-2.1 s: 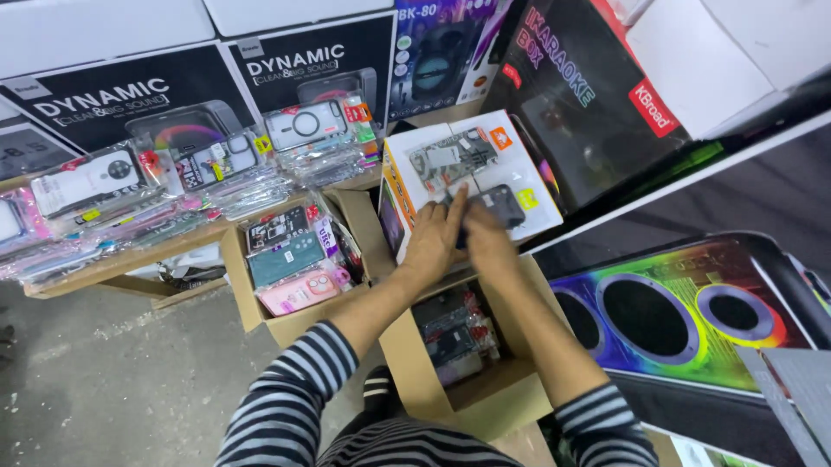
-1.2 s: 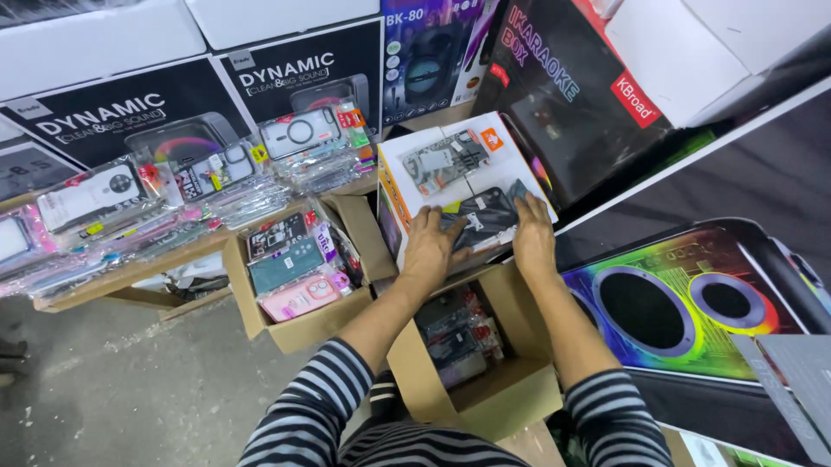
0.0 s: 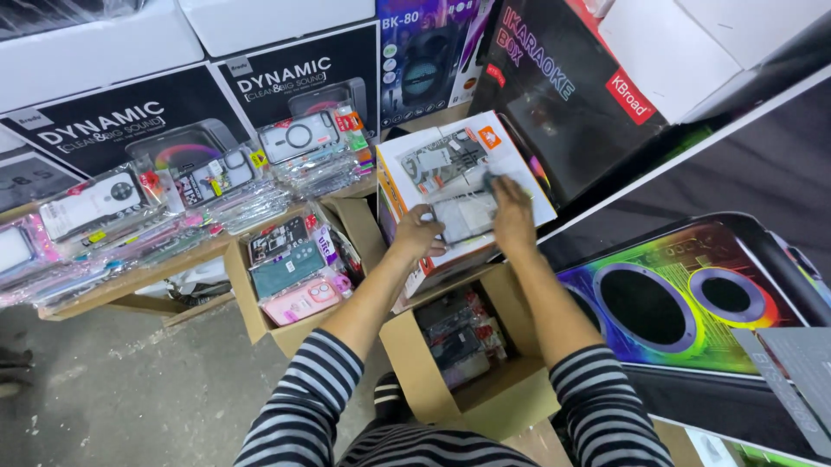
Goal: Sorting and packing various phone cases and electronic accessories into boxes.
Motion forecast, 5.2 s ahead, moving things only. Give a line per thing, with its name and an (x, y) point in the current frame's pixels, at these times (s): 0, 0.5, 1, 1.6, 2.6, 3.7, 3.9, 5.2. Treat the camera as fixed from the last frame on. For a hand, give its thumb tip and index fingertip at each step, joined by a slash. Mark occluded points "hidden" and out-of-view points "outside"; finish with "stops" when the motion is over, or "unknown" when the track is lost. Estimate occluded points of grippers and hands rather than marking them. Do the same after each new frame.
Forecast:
grey-blue wiping cloth: (492, 185) (521, 186) (541, 201) (541, 201) (541, 201) (447, 199) (500, 159) (453, 183)
black phone case in packet with yellow tag: (465, 217) (447, 203) (505, 274) (490, 327) (469, 363) stops
grey patterned phone case in packet with orange tag: (445, 157) (445, 157) (445, 157) (445, 157) (445, 157) (482, 192) (468, 200) (453, 206)
left hand: (440, 227)/(431, 210) (413, 235)/(407, 207) (467, 326)/(476, 306) (473, 378)/(460, 357) (456, 296)/(453, 270) (454, 225)/(433, 161) (457, 224)/(449, 177) (422, 209)/(412, 197)
right hand: (500, 206)/(491, 182) (534, 177)/(531, 166) (563, 278)/(564, 265) (551, 347)/(550, 338) (549, 268)/(543, 250) (457, 188)/(441, 174) (499, 173)/(492, 156) (450, 205)/(437, 185)

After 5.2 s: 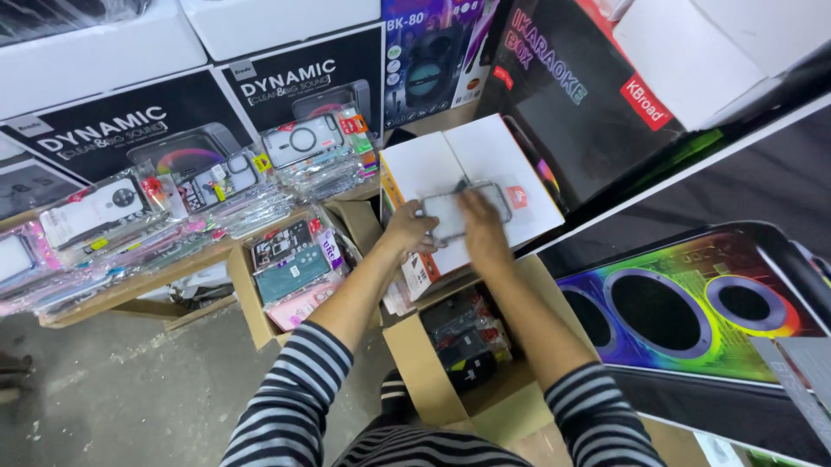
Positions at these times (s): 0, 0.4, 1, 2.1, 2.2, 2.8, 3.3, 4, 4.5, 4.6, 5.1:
grey-blue wiping cloth: (465, 191) (516, 168) (526, 191) stops
grey patterned phone case in packet with orange tag: (462, 213) (465, 210) (514, 275) (461, 329) stops
left hand: (435, 219)/(424, 206) (433, 217)/(421, 204) (481, 314)/(494, 300) (463, 394)/(449, 369) (465, 391)/(451, 368) (374, 341)/(368, 323) (271, 276)/(272, 258) (268, 172)/(257, 146) (266, 151)/(263, 117) stops
right hand: (466, 216)/(453, 196) (519, 191)/(510, 169) (560, 273)/(562, 257) (526, 355)/(534, 342) (523, 353)/(527, 342) (414, 334)/(408, 320) (309, 283)/(308, 271) (315, 162)/(320, 167) (298, 133)/(311, 147) (300, 132)/(315, 149) (286, 113)/(306, 136)

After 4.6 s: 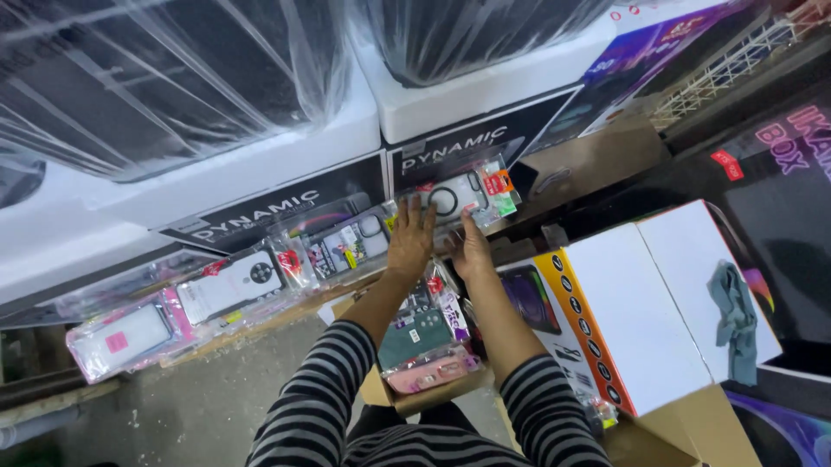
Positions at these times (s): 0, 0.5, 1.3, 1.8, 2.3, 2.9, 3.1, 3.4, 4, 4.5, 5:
grey-blue wiping cloth: (735, 320) (735, 320) (735, 320) (743, 296) outside (715, 330) (658, 327) (714, 316) (757, 363) (797, 378) (721, 331)
clear phone case with black ring in packet: (447, 200) (452, 201) (672, 275) (687, 279) (803, 377) (723, 379) (727, 373) (719, 379) (722, 384) (743, 393) (711, 376)
stack of packaged phone cases: (453, 211) (458, 212) (672, 284) (686, 288) (694, 305) stops
left hand: (428, 237)/(435, 205) (435, 236)/(439, 204) (656, 337)/(657, 265) (673, 334)/(674, 272) (771, 425)/(820, 367) (701, 427)/(727, 368) (690, 414)/(720, 364) (706, 428)/(726, 378) (712, 423)/(718, 386) (740, 379)/(695, 376) (706, 398)/(669, 368)
right hand: (463, 210)/(466, 218) (460, 198)/(465, 210) (715, 281)/(703, 282) (766, 329)/(783, 311) outside (738, 397)/(735, 357) (712, 412)/(694, 380) (761, 380)/(751, 347) (811, 434)/(794, 404) outside (764, 410)/(759, 374)

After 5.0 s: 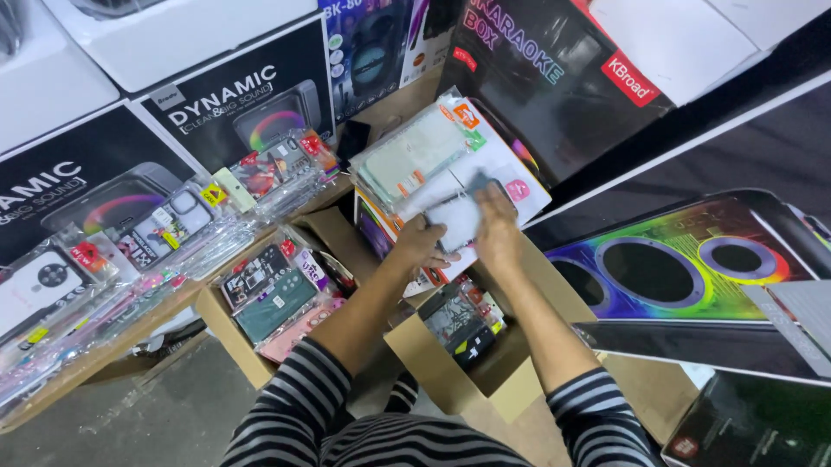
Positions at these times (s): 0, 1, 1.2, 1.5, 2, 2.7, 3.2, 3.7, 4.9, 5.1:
grey-blue wiping cloth: (482, 189) (532, 188) (515, 187) (515, 187) (515, 187) (515, 187) (508, 173) (513, 191) (515, 197) (538, 223)
clear phone case with black ring in packet: (461, 218) (466, 208) (510, 253) (527, 314) (486, 314) (448, 305) stops
clear phone case in packet with orange tag: (413, 153) (413, 153) (413, 153) (413, 153) (413, 153) (413, 153) (432, 148) (476, 222) (476, 224) (482, 218)
left hand: (443, 228)/(431, 224) (435, 265)/(432, 235) (485, 303)/(509, 286) (492, 355)/(514, 315) (467, 341)/(467, 320) (426, 212)/(413, 177) (417, 191)/(404, 137) (467, 260)/(465, 200) (469, 262)/(462, 232) (469, 256)/(463, 224)
right hand: (484, 221)/(473, 195) (552, 180)/(543, 173) (584, 243)/(567, 228) (576, 313)/(578, 303) (533, 320)/(536, 318) (525, 210)/(525, 194) (516, 190)/(507, 174) (516, 225)/(504, 209) (522, 226)/(512, 203) (550, 238)/(531, 221)

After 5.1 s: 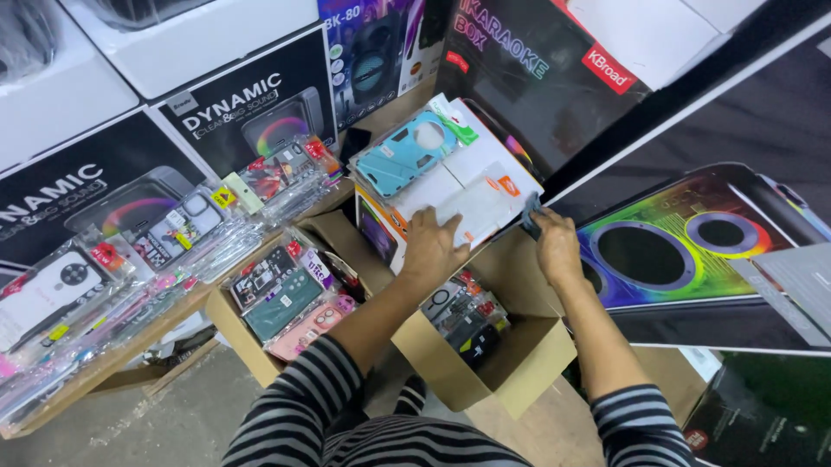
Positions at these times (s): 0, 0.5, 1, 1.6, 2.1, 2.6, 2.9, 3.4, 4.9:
grey-blue wiping cloth: (532, 215) (489, 212) (477, 185) (498, 149) (512, 170) (512, 170) (512, 170) (512, 170) (502, 161)
clear phone case in packet with orange tag: (476, 210) (448, 221) (447, 215) (453, 224) (501, 252) (551, 307) (527, 330) (529, 336) (479, 341)
left hand: (466, 247)/(458, 217) (408, 189)/(428, 211) (431, 228)/(423, 208) (423, 238)/(419, 217) (477, 294)/(491, 271) (513, 335)/(490, 312) (479, 341)/(468, 326) (494, 365)/(492, 347) (396, 198)/(376, 142)
right hand: (544, 227)/(525, 212) (510, 209)/(498, 198) (462, 210)/(446, 186) (493, 173)/(480, 158) (549, 224)/(534, 226) (581, 286)/(583, 276) (569, 307)/(575, 306) (561, 317)/(566, 311) (496, 189)/(492, 179)

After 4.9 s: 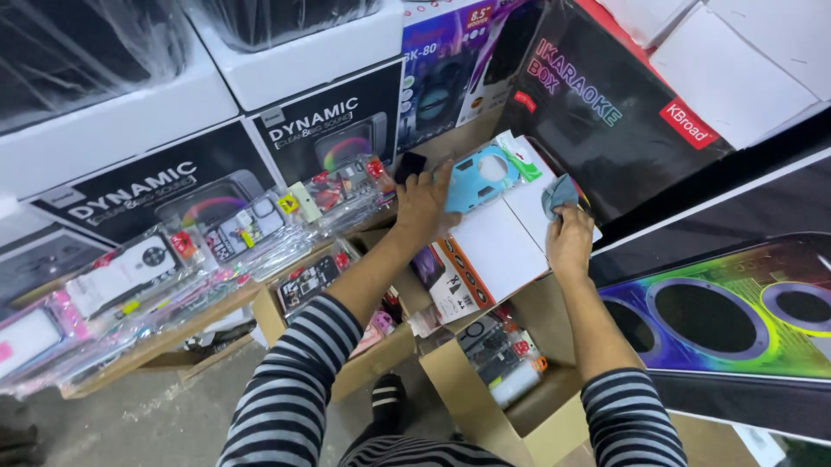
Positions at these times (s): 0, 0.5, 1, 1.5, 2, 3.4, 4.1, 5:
grey-blue wiping cloth: (560, 197) (571, 209) (508, 220) (548, 210) (587, 259) (539, 212) (556, 203) (556, 203)
blue phone case in packet with green tag: (475, 180) (529, 221) (527, 235) (518, 240) (532, 237) (505, 239) (543, 257) (531, 359)
left hand: (457, 217)/(448, 162) (507, 253)/(507, 190) (503, 273)/(493, 213) (508, 272)/(508, 240) (518, 268)/(514, 242) (481, 238)/(472, 237) (515, 290)/(537, 265) (512, 363)/(509, 353)
right hand: (555, 222)/(553, 212) (580, 234)/(574, 205) (518, 234)/(514, 207) (557, 218)/(553, 205) (608, 268)/(595, 252) (553, 213)/(546, 189) (615, 237)/(579, 228) (560, 378)/(559, 377)

